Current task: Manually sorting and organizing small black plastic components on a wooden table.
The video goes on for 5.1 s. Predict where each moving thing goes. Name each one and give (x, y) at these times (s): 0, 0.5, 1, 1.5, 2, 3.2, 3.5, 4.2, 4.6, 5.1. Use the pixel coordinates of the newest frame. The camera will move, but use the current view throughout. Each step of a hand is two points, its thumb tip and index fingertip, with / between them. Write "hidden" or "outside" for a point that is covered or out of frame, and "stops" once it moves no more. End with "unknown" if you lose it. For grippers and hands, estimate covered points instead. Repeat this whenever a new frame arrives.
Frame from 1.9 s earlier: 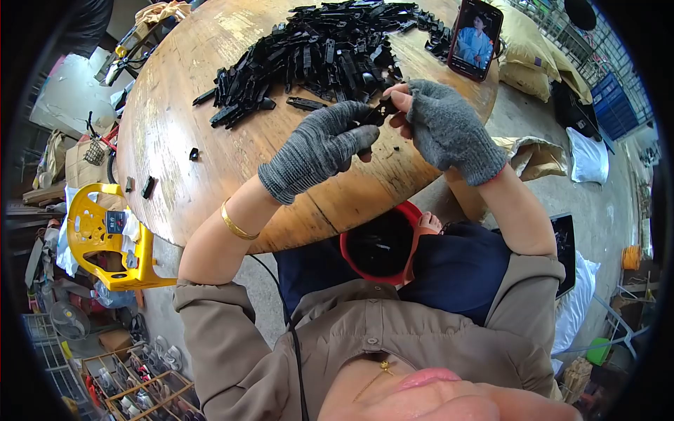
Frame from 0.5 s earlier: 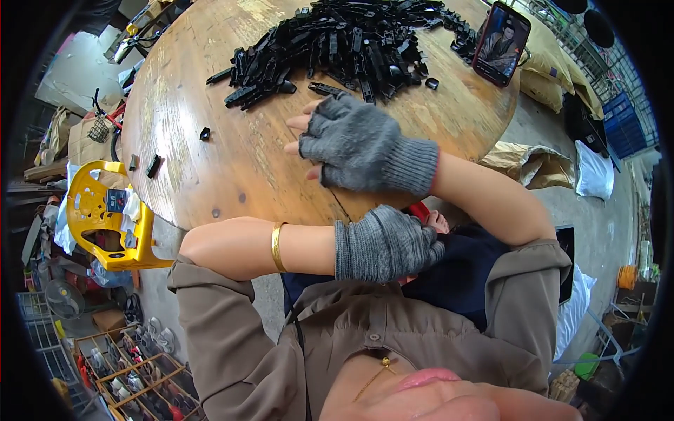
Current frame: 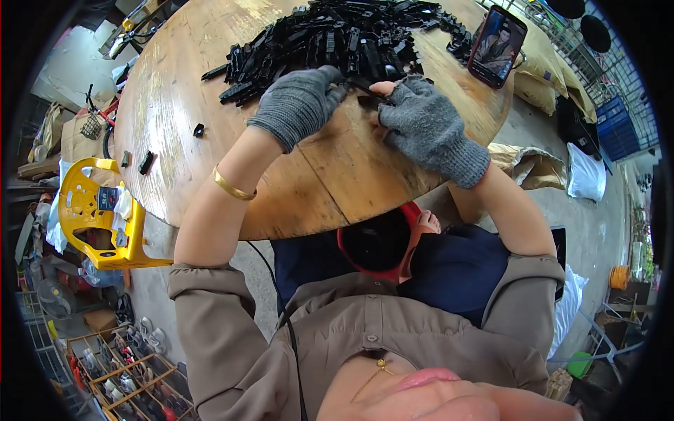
pile of black plastic parts: (332, 44) (332, 44) (332, 44) (332, 44) (332, 44) (331, 43) (344, 48) (356, 46) stops
long black plastic clip: hidden (335, 72) (398, 105) (405, 116) hidden hidden hidden hidden hidden hidden
long black plastic clip: hidden hidden hidden hidden hidden hidden hidden (311, 57) (395, 122) (394, 115)
left hand: (348, 86)/(336, 79) (342, 79)/(335, 66) (388, 109)/(395, 107) (397, 123)/(400, 128) (413, 156)/(416, 153) (259, 49)/(254, 46) (301, 63)/(280, 56) (310, 63)/(309, 55) (389, 135)/(392, 119) (385, 125)/(392, 112)
right hand: (384, 127)/(383, 115) (411, 106)/(403, 93) (418, 94)/(407, 98) (423, 104)/(413, 103) (415, 90)/(380, 125) (389, 115)/(387, 98) (395, 114)/(388, 95) (402, 140)/(408, 132) (405, 99)/(388, 83) (425, 103)/(415, 104)

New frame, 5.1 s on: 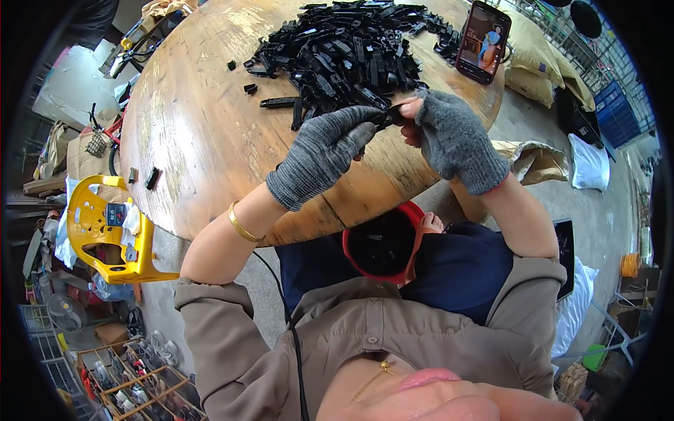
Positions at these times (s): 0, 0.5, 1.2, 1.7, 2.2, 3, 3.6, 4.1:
long black plastic clip: (383, 119) (383, 124) (411, 201) hidden hidden hidden hidden hidden
long black plastic clip: hidden hidden (329, 134) (345, 125) (375, 130) (385, 125) (383, 133) (383, 135)
left hand: (374, 129)/(381, 116) (372, 133)/(373, 132) (411, 208)/(402, 191) (338, 132)/(327, 119) (371, 138)/(375, 126) (372, 138)/(376, 129) (371, 140)/(378, 139) (371, 140)/(375, 131)
right hand: (412, 104)/(403, 107) (410, 118)/(403, 113) (410, 92)/(413, 90) (401, 119)/(403, 106) (416, 103)/(409, 97) (404, 114)/(404, 118) (404, 120)/(400, 135) (401, 129)/(406, 142)

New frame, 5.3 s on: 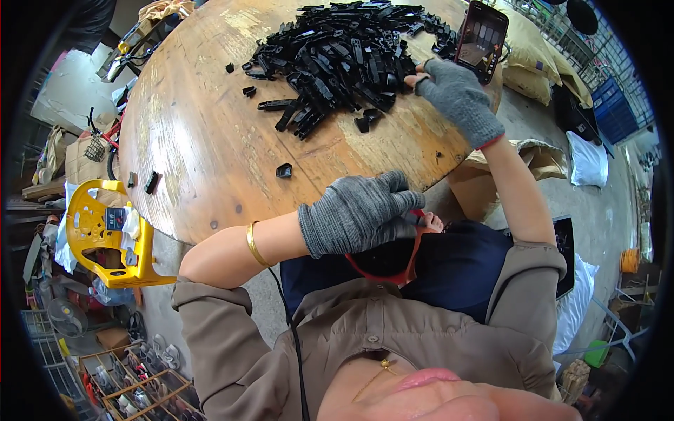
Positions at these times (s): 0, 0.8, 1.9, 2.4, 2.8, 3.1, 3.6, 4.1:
long black plastic clip: (309, 125) (345, 129) hidden hidden hidden hidden hidden hidden
long black plastic clip: hidden hidden hidden hidden hidden (332, 96) (382, 138) (380, 126)
left hand: (407, 225)/(418, 203) (334, 139)/(334, 117) (400, 186)/(407, 168) (411, 227)/(415, 205) (315, 117)/(301, 108) (328, 108)/(328, 104) (368, 136)/(374, 131) (366, 135)/(369, 131)
right hand: (411, 78)/(423, 76) (426, 113)/(435, 107) (389, 112)/(364, 144) (366, 112)/(371, 100) (368, 135)/(369, 120) (391, 121)/(388, 118) (393, 109)/(383, 112) (396, 110)/(387, 113)

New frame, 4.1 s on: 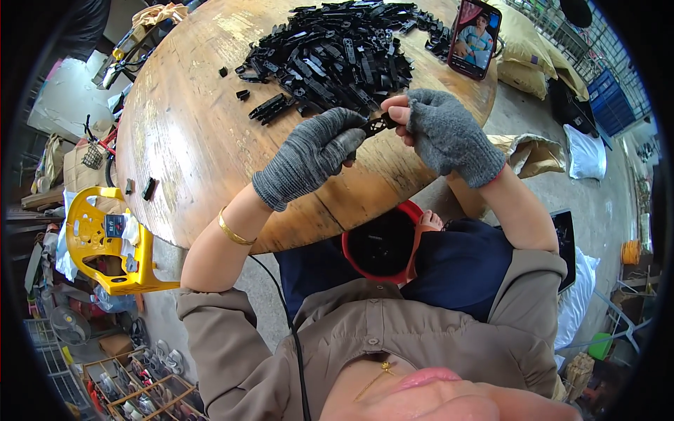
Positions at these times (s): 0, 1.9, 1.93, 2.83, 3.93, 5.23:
long black plastic clip: hidden hidden hidden (293, 100) (373, 125) hidden
left hand: (361, 135)/(365, 131) (321, 96)/(319, 103) (328, 101)/(323, 108) (309, 112)/(297, 98) (364, 135)/(370, 132) (315, 113)/(313, 99)
right hand: (391, 109)/(382, 112) (369, 128)/(362, 122) (369, 127)/(363, 122) (385, 154)/(393, 142) (393, 107)/(384, 121) (383, 100)/(388, 84)

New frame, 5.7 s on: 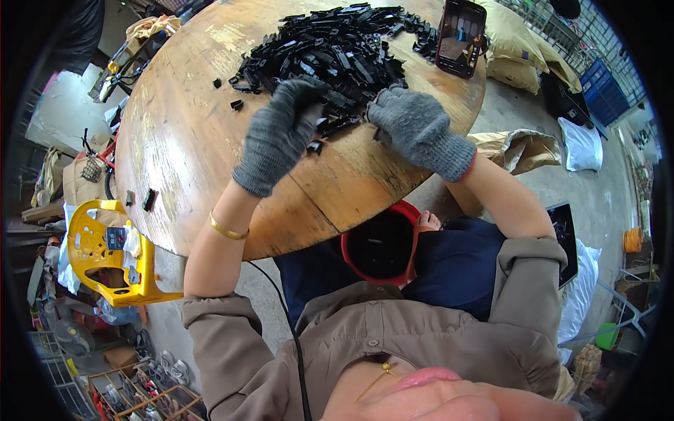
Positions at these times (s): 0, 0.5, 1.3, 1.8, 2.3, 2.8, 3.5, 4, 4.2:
long black plastic clip: hidden (365, 145) hidden hidden hidden hidden hidden (412, 109) (412, 109)
long black plastic clip: hidden hidden (358, 128) (368, 133) (366, 134) (370, 134) (366, 135) (394, 175) (405, 192)
left hand: (316, 107)/(310, 95) (357, 154)/(365, 140) (346, 139)/(355, 126) (353, 148)/(361, 133) (354, 146)/(359, 132) (355, 147)/(362, 134) (355, 145)/(359, 137) (378, 176)/(381, 164) (393, 197)/(400, 183)
right hand: (382, 127)/(378, 114) (383, 123)/(369, 113) (378, 141)/(368, 126) (380, 117)/(374, 119) (380, 119)/(377, 120) (383, 121)/(380, 118) (381, 126)/(379, 121) (356, 111)/(340, 146) (401, 60)/(386, 79)

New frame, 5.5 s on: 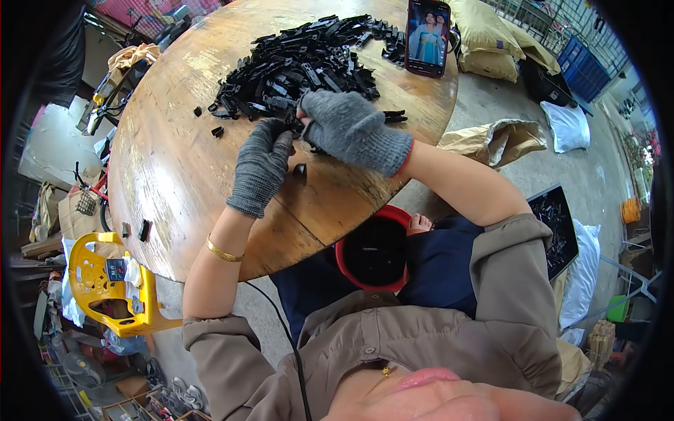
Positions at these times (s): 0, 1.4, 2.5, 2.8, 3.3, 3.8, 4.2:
long black plastic clip: hidden (279, 135) (287, 139) (297, 143) (329, 156) (333, 140) (331, 142)
left hand: (287, 133)/(288, 131) (342, 182)/(350, 172) (282, 144)/(278, 136) (275, 125)/(273, 121) (324, 160)/(332, 148) (324, 149)/(333, 137) (323, 152)/(330, 144)
right hand: (305, 125)/(308, 115) (307, 131)/(305, 159) (310, 172)/(308, 162) (319, 175)/(318, 159) (348, 109)/(343, 120) (344, 118)/(352, 133) (340, 130)/(348, 144)

